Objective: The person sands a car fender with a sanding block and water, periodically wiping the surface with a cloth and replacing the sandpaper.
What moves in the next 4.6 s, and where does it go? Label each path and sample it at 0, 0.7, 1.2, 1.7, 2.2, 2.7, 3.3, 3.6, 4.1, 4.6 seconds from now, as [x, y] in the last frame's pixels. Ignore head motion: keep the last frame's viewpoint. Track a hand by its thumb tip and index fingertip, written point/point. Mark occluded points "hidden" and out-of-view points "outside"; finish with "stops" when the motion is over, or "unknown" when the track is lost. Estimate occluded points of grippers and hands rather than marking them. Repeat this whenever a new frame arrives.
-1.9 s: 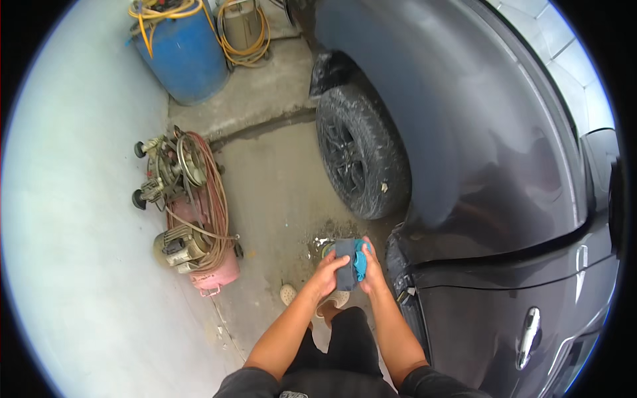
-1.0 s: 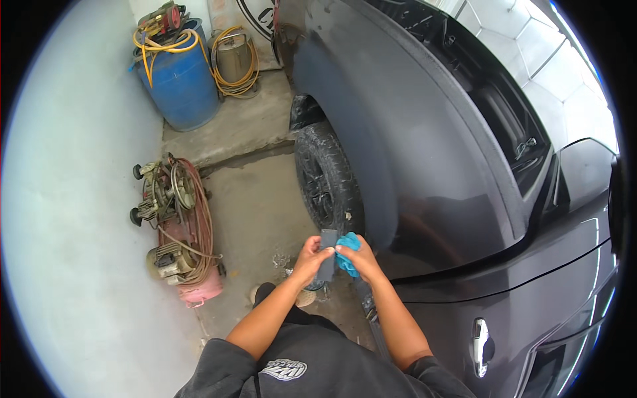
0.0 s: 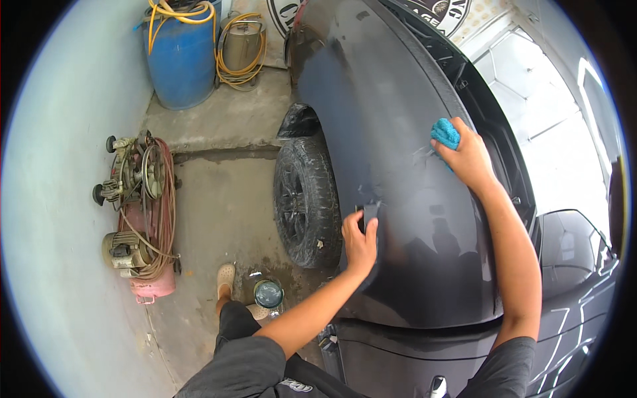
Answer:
blue microfiber cloth: [445, 135] [414, 116] [416, 120] [419, 122] [409, 109] [390, 75] stops
black sanding block: [367, 221] [326, 123] [332, 133] [344, 145] [354, 163] [345, 141] [321, 85] [334, 117] [333, 113] [325, 93]
wet dark gray sandpaper: [370, 219] [328, 124] [334, 134] [346, 145] [356, 163] [347, 141] [323, 86] [336, 118] [335, 113] [326, 93]
left hand: [375, 221]/[360, 212] [331, 108]/[321, 107] [338, 122]/[329, 120] [349, 133]/[336, 129] [359, 154]/[348, 149] [348, 139]/[335, 131] [325, 78]/[316, 79] [339, 123]/[330, 105] [335, 111]/[326, 102] [329, 83]/[319, 85]
right hand: [437, 143]/[447, 133] [406, 127]/[413, 115] [408, 130]/[415, 117] [411, 128]/[419, 117] [418, 120]/[403, 103] [397, 78]/[393, 69] [394, 71]/[389, 63] [396, 75]/[391, 66] stops

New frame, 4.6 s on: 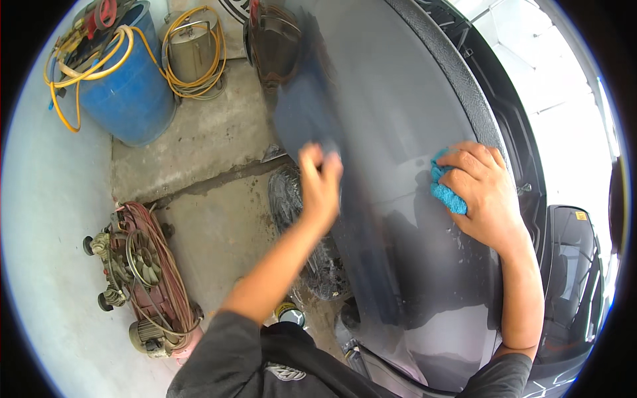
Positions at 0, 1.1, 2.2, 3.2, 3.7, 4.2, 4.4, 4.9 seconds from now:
blue microfiber cloth: [446, 190] [440, 191] [447, 187] hidden hidden [456, 140] [449, 149] [443, 179]
black sanding block: [330, 169] [316, 146] [339, 209] [354, 289] [359, 306] [361, 298] [333, 229] [310, 191]
wet dark gray sandpaper: [332, 169] [319, 146] [341, 209] [357, 289] [360, 305] [363, 297] [335, 229] [312, 191]
left hand: [335, 156]/[319, 150] [319, 132]/[306, 131] [341, 204]/[330, 196] [360, 294]/[348, 284] [362, 310]/[350, 300] [362, 296]/[353, 287] [332, 220]/[326, 213] [305, 177]/[300, 174]

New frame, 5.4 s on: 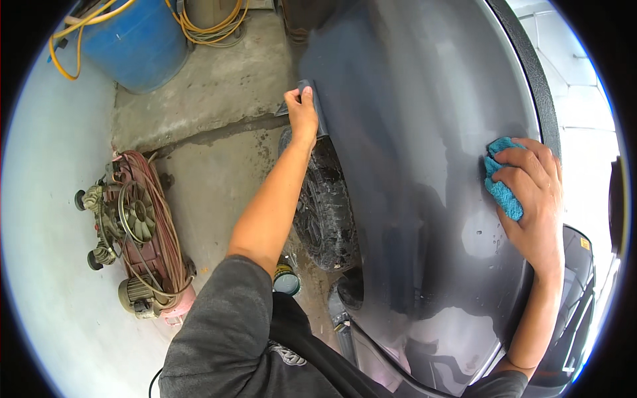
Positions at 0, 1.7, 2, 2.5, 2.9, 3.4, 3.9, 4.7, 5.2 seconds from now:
blue microfiber cloth: [502, 183] [496, 175] [439, 182] [293, 320] [271, 305] [287, 294] [292, 291] stops
black sanding block: [311, 106] [364, 278] [328, 278] [277, 315] [264, 346] [254, 344] [286, 364] [304, 381] [280, 386]
wet dark gray sandpaper: [315, 106] [368, 285] [342, 301] [311, 354] [305, 382] [294, 379] outside [329, 395] [336, 356]
left hand: [308, 85]/[304, 88] [367, 268]/[359, 249] [326, 258]/[330, 251] [283, 307]/[276, 289] [273, 342]/[271, 324] [260, 339]/[264, 322] [302, 365]/[310, 356] [316, 372]/[317, 369] [329, 337]/[329, 334]
right hand: [507, 193]/[506, 179] [508, 185]/[509, 175] [454, 238]/[467, 226] [310, 323]/[308, 321] [286, 315]/[288, 314] [289, 306]/[292, 305] [300, 363]/[291, 352] [308, 384]/[301, 377] [284, 386]/[277, 382]

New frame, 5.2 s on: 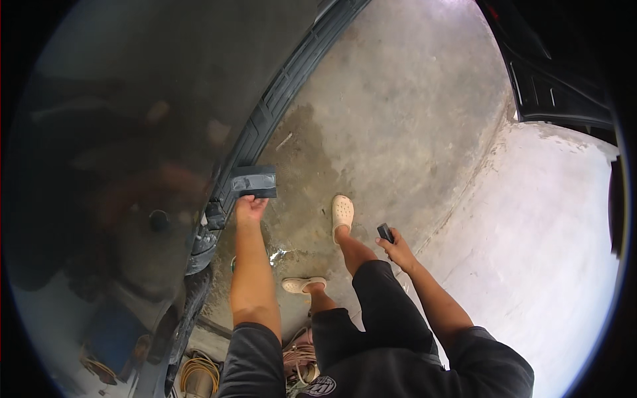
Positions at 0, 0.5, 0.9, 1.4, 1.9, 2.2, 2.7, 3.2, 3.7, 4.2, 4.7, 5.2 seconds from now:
black sanding block: [385, 234] [358, 241] [368, 241] [358, 249] [387, 253] [389, 236] [244, 180] [249, 247] [314, 226] [391, 198] [400, 177] [410, 180]
wet dark gray sandpaper: [254, 182] [220, 185] stops
left hand: [249, 195]/[249, 188] [223, 201]/[228, 204] [207, 231]/[209, 231] [209, 240]/[210, 240] [291, 253]/[284, 245] [388, 242]/[378, 219] [265, 175]/[242, 159] [260, 219]/[247, 219] [359, 191]/[338, 200] [386, 167]/[374, 181] [383, 151]/[368, 167] [401, 159]/[383, 174]
right hand: [376, 240]/[381, 234] [353, 250]/[360, 236] [361, 250]/[366, 238] [350, 259]/[356, 244] [382, 267]/[383, 250] [394, 267]/[393, 221] [461, 190]/[459, 178] outside unknown

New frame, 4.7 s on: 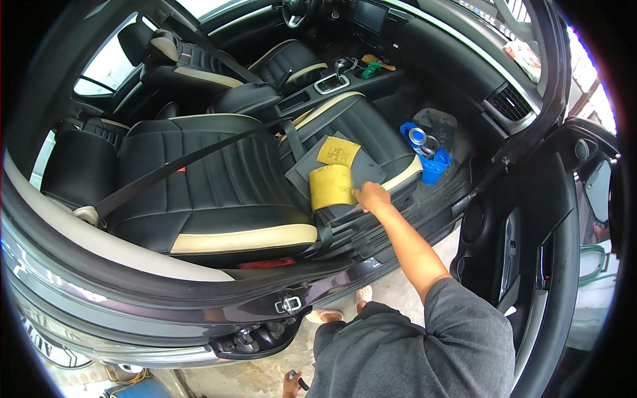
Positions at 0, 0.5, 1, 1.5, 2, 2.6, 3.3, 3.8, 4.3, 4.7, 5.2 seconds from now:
black sanding block: [301, 383] [303, 386] [299, 383] [296, 379] [305, 386] outside outside outside outside outside hidden
large curled yellow-backed sandpaper sheet: [331, 186] [320, 184] [320, 184] [320, 184] [322, 184] [353, 328] outside outside outside outside outside
small yellow-backed sandpaper sheet: [338, 152] [338, 148] [346, 166] [358, 158] [340, 154] [340, 154] hidden hidden hidden hidden hidden
left hand: [300, 373]/[294, 372] [303, 379]/[298, 378] [300, 373]/[295, 371] [297, 368]/[294, 368] [300, 375]/[297, 376] [284, 378]/[288, 378] outside outside outside outside outside
right hand: [355, 188]/[361, 191] [346, 151]/[353, 151] [373, 177]/[371, 168] [379, 175]/[378, 167] [311, 175]/[313, 161] [394, 293]/[389, 284] [253, 396]/[251, 397] outside/[253, 395] outside outside outside

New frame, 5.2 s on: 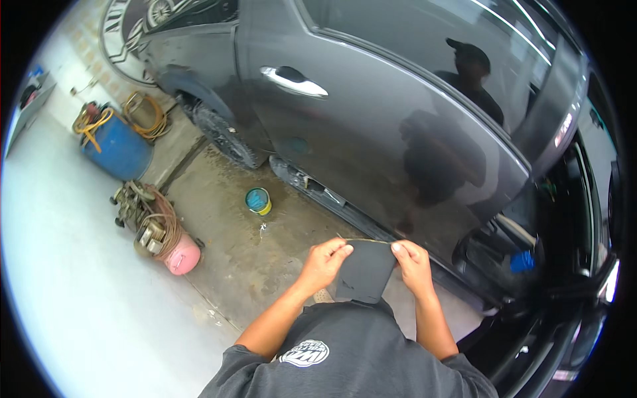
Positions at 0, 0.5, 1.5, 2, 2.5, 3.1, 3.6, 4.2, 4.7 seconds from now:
large curled yellow-backed sandpaper sheet: [366, 270] [357, 267] [333, 246] [334, 243] [368, 263] [390, 255] [376, 289] [369, 286] [390, 288]
left hand: [350, 247]/[346, 255] [342, 243]/[338, 245] [308, 225]/[307, 229] [301, 226]/[312, 221] [360, 257]/[358, 251] [367, 247]/[368, 229] [371, 259]/[364, 255] [361, 261]/[359, 257] [374, 252]/[363, 251]
right hand: [393, 246]/[390, 251] [384, 247]/[395, 265] [355, 267]/[352, 280] [359, 262]/[351, 278] [384, 251]/[377, 231] [381, 246]/[384, 245] [375, 259]/[374, 259] [369, 258]/[368, 256] [393, 260]/[399, 263]

